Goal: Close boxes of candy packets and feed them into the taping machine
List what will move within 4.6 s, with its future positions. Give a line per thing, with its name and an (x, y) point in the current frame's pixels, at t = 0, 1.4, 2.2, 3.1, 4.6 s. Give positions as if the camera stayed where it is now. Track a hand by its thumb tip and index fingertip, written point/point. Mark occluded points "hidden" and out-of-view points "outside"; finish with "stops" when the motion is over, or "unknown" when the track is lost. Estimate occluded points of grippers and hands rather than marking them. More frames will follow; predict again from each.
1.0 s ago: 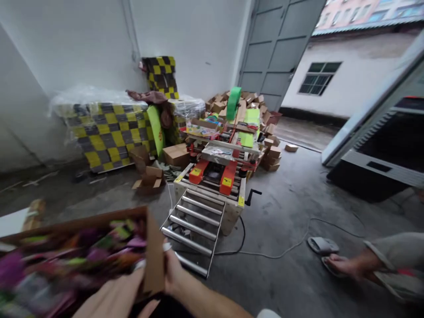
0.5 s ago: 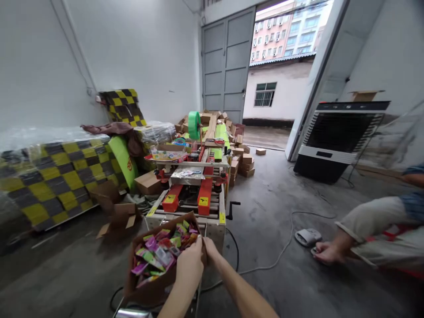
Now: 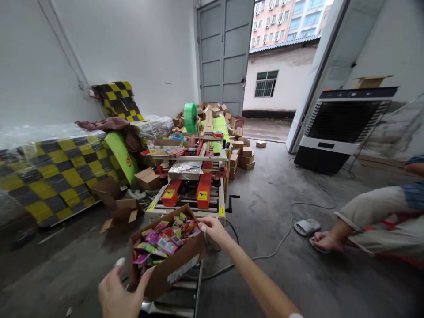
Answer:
cardboard box of candy packets: (167, 252) (170, 243) (173, 240) (171, 245) (174, 255)
left hand: (170, 269)/(173, 242) (165, 253)/(141, 236) (161, 251)/(144, 234) (159, 246)/(143, 232) (167, 242)/(169, 233)
right hand: (197, 225)/(195, 222) (171, 238)/(172, 233) (162, 250)/(156, 246) (166, 237)/(166, 235) (170, 316)/(166, 260)

